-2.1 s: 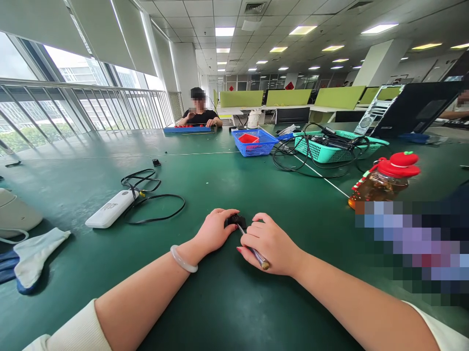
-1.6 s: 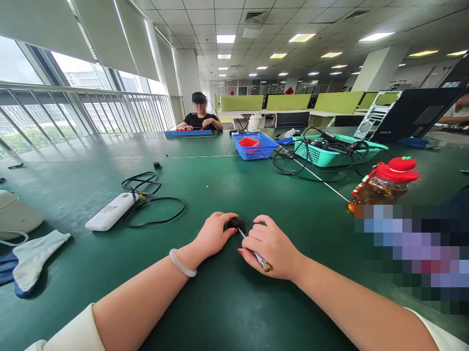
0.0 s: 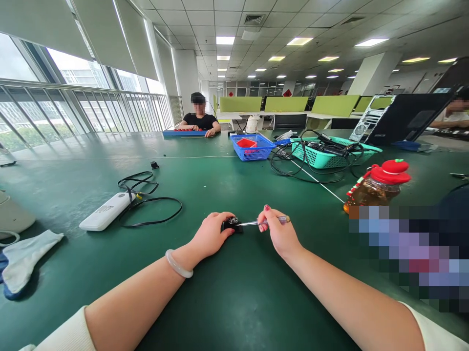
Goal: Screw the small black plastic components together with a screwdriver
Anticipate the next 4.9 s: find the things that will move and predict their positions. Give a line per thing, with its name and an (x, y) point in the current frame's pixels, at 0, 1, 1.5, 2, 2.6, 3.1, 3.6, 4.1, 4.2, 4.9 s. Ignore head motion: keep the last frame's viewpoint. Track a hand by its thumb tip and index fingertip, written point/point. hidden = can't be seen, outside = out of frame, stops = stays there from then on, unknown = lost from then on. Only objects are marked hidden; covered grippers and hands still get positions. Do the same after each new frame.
slim screwdriver with gold cap: (267, 221) (263, 223) (271, 217) (265, 222) (257, 229) (262, 226) (261, 231) (254, 238) (253, 238) (261, 230)
small black circuit board piece: (234, 220) (238, 217) (242, 222) (248, 220) stops
right hand: (264, 206)/(259, 226) (250, 219)/(254, 227) (263, 205)/(264, 223) (257, 212)/(257, 225) (250, 223)/(251, 234) (252, 219)/(253, 232) (250, 222)/(252, 236) (246, 235)/(247, 245) (244, 234)/(246, 244) (250, 223)/(253, 236)

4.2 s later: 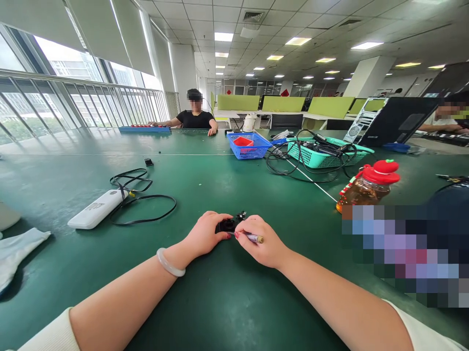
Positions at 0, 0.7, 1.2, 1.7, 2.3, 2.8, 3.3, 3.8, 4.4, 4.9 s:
slim screwdriver with gold cap: (247, 236) (255, 229) (254, 229) (251, 232) (264, 215) (263, 212) (263, 216) (264, 215) stops
black rectangular plastic frame: (223, 225) (224, 226) (224, 226) (224, 224) (222, 212) (217, 218) hidden hidden hidden hidden
black plastic housing block: (231, 226) (233, 229) (233, 229) (233, 226) (230, 227) (230, 227) (230, 227) (228, 226) (225, 232) (224, 239)
small black circuit board piece: (240, 216) (240, 216) (240, 216) (240, 216) (240, 216) (240, 216) (240, 216) (240, 216) (237, 231) (182, 235)
left hand: (231, 234)/(233, 219) (230, 233)/(233, 219) (229, 232)/(234, 218) (229, 228)/(234, 217) (214, 215)/(226, 205) (212, 220)/(221, 215) (236, 238)/(240, 219) (233, 233)/(235, 217) (233, 234)/(237, 223) (222, 240)/(230, 239)
right hand: (239, 233)/(240, 242) (245, 221)/(248, 234) (244, 222)/(248, 235) (240, 230)/(245, 238) (259, 207)/(258, 221) (259, 201)/(256, 215) (255, 205)/(252, 220) (259, 201)/(258, 220) (265, 202)/(262, 226) (266, 199)/(261, 221)

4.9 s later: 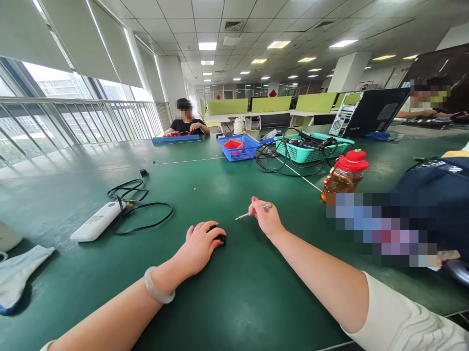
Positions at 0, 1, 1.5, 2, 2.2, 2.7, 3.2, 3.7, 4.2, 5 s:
black plastic housing block: (218, 237) (124, 258) stops
small black circuit board piece: (178, 233) (93, 248) (100, 251) (105, 253) (107, 254) (116, 254) hidden hidden hidden (120, 251)
left hand: (217, 239)/(225, 237) (92, 246)/(101, 234) (105, 253)/(102, 246) unknown

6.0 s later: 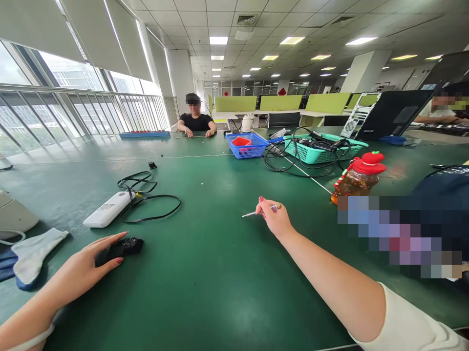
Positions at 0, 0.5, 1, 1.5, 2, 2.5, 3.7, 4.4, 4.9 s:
slim screwdriver with gold cap: (262, 212) (262, 212) (262, 211) (262, 209) (262, 211) (262, 211) (248, 229) (242, 239) (242, 237)
black rectangular plastic frame: (110, 254) (110, 251) (108, 238) (120, 241) (131, 244) (131, 243) (223, 212) stops
black plastic housing block: (133, 247) (133, 247) (133, 247) (133, 247) (138, 243) (141, 242) (229, 212) stops
left hand: (124, 254)/(125, 232) (120, 250)/(124, 240) (114, 241)/(116, 228) (137, 250)/(144, 232) (136, 247)/(141, 231) (132, 246)/(138, 235) (227, 217)/(230, 204) (228, 218)/(230, 207) (227, 218)/(229, 209)
right hand: (258, 198)/(258, 216) (257, 198)/(257, 216) (258, 198)/(258, 217) (258, 198)/(257, 217) (257, 197)/(257, 217) (258, 198)/(257, 217) (237, 228)/(242, 233) (231, 244)/(239, 243) (233, 237)/(239, 241)

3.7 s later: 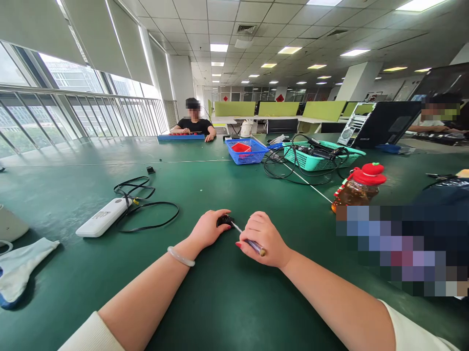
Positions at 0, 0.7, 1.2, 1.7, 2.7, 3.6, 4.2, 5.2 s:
slim screwdriver with gold cap: (250, 241) (243, 251) (243, 248) (240, 250) (243, 251) (242, 249) (243, 248) (252, 226)
right hand: (239, 241)/(244, 245) (232, 256)/(240, 255) (234, 249)/(240, 253) (234, 251)/(239, 254) (234, 250)/(241, 253) (235, 247)/(240, 251) (235, 246)/(240, 250) (241, 226)/(245, 231)

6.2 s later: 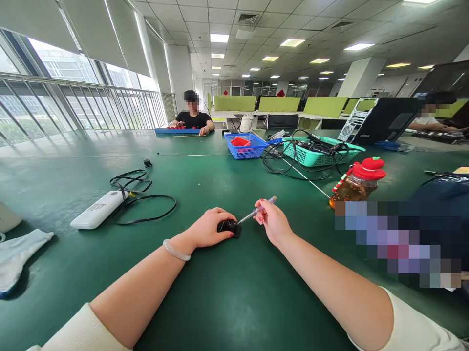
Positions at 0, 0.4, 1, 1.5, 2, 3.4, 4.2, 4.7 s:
slim screwdriver with gold cap: (257, 211) (255, 209) (253, 215) (236, 240) (236, 240) (241, 235) (252, 215) (258, 206)
black rectangular plastic frame: (225, 226) (225, 223) (222, 217) stops
black plastic housing block: (235, 231) (235, 226) (232, 221) stops
small black circuit board piece: (231, 223) (231, 220) hidden hidden hidden (228, 213) (230, 211) (231, 213)
left hand: (232, 233)/(238, 222) (233, 229)/(237, 218) (229, 222)/(231, 212) stops
right hand: (258, 198)/(258, 207) (254, 202)/(254, 208) (248, 211)/(248, 218) (234, 241)/(234, 243) (233, 243)/(233, 243) (238, 236)/(235, 240) (248, 214)/(245, 218) (259, 200)/(258, 204)

